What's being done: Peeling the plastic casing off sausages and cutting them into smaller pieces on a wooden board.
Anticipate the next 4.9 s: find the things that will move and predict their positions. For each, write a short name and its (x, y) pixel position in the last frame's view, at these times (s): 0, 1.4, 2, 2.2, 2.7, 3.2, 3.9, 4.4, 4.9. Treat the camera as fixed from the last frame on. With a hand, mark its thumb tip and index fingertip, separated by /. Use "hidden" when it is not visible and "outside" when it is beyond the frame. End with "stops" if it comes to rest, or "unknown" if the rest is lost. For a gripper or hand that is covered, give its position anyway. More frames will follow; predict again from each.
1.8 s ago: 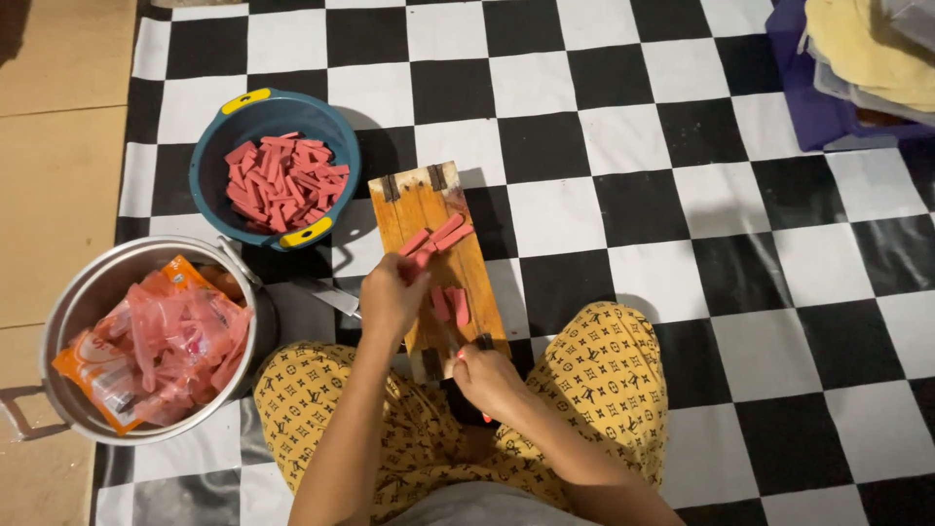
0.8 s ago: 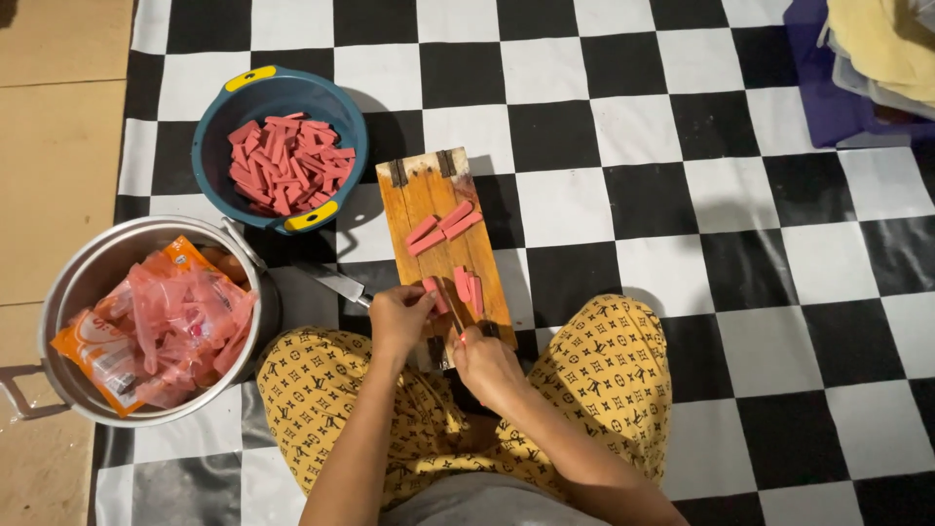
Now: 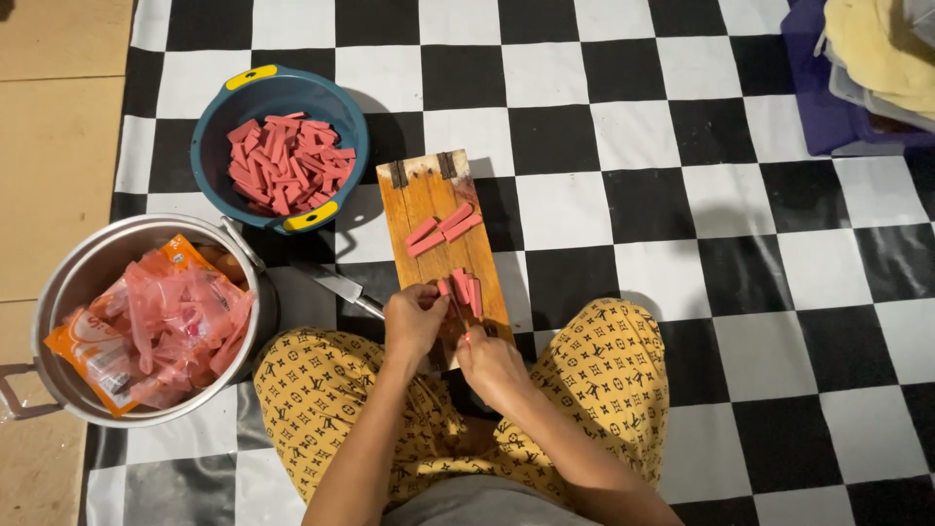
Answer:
right hand: (460, 341)/(470, 350) (457, 346)/(470, 352) (461, 344)/(470, 354) (462, 346)/(470, 354) (458, 345)/(468, 353) (471, 363)/(481, 371) (458, 348)/(470, 354) (459, 347)/(468, 352) (468, 340)/(473, 332)

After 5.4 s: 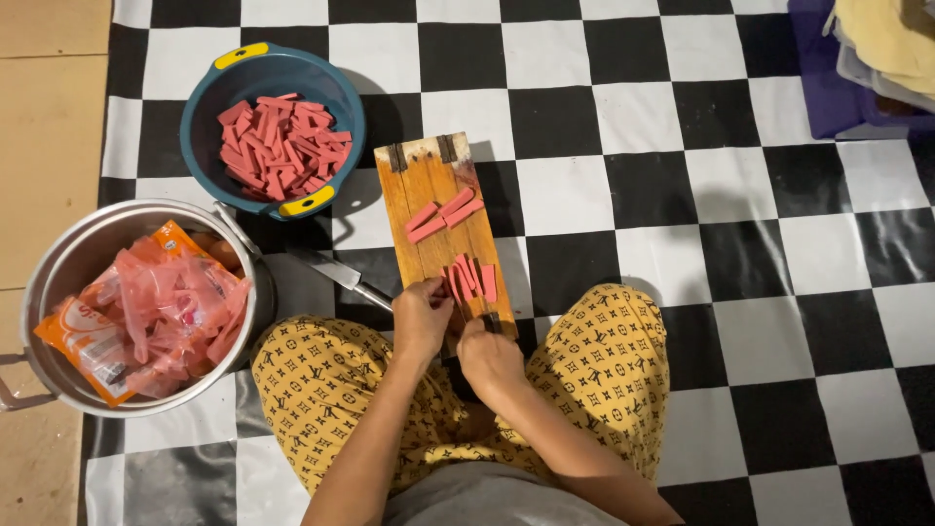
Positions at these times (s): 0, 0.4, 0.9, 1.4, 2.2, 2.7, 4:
pink sausage piece: (427, 229) (427, 229) (437, 221) (437, 249) (438, 292) stops
left hand: (452, 304)/(443, 282) (451, 305)/(441, 281) (438, 231)/(441, 223) (435, 235)/(434, 238) (439, 292)/(434, 290) (435, 292)/(430, 290) (432, 298)/(428, 292)
right hand: (475, 335)/(476, 338) (480, 341)/(493, 352) (468, 351)/(479, 354) (468, 342)/(476, 350) (453, 339)/(463, 344) (451, 342)/(463, 345) (452, 348)/(463, 353)

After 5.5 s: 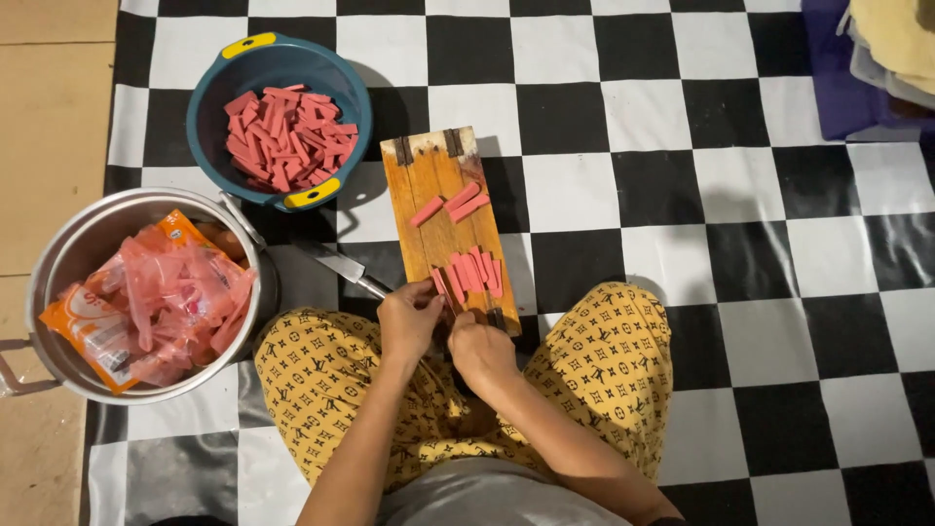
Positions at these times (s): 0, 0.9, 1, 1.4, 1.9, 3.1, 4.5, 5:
red-handled kitchen knife: (454, 305) (481, 286) (481, 294) (473, 304) (468, 292) (460, 301) stops
pink sausage piece: (441, 283) (460, 263) (460, 263) (460, 263) hidden hidden hidden hidden
pink sausage piece: (427, 210) (427, 210) (427, 210) (434, 199) (448, 276) stops
left hand: (441, 299)/(429, 286) (450, 255)/(453, 253) (432, 221)/(431, 213) (438, 206)/(429, 202) (446, 277)/(439, 278) (443, 282)/(441, 281) stops
right hand: (461, 324)/(468, 330) (483, 319)/(498, 323) (483, 319)/(495, 325) (471, 323)/(484, 329) (469, 320)/(479, 327) (462, 324)/(474, 329) (460, 329)/(471, 334) (466, 321)/(472, 320)

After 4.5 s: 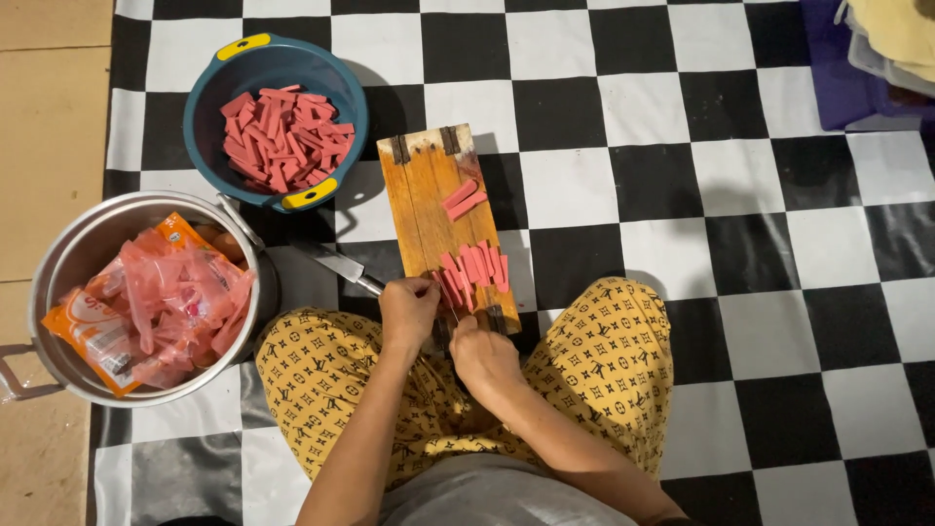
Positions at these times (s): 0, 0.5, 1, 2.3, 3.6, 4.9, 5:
red-handled kitchen knife: (453, 310) (450, 306) (458, 310) (475, 292) (443, 302) (455, 320) (458, 321)
pink sausage piece: (460, 193) (460, 193) (460, 193) (481, 175) (430, 278) (431, 286) (433, 286)
left hand: (432, 289)/(433, 286) (434, 290)/(434, 285) (445, 297)/(436, 282) (483, 177)/(470, 179) (425, 282)/(424, 284) stops
right hand: (456, 334)/(467, 339) (462, 326)/(468, 325) (465, 332)/(475, 330) (482, 316)/(488, 335) (446, 331)/(457, 324) (461, 349)/(471, 342) (457, 348)/(471, 343)

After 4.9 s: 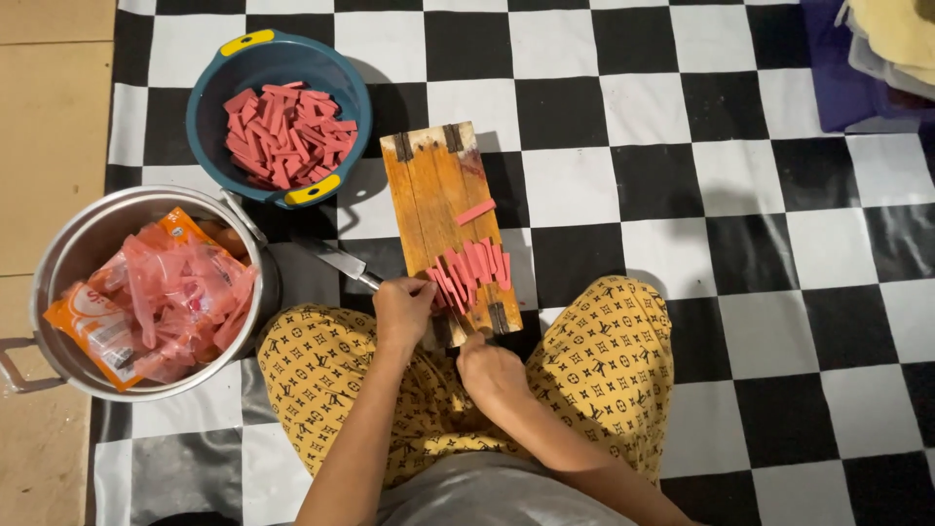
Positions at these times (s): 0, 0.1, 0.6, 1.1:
right hand: (467, 350)/(477, 343) (463, 350)/(477, 344) (448, 336)/(461, 340) (451, 329)/(457, 339)

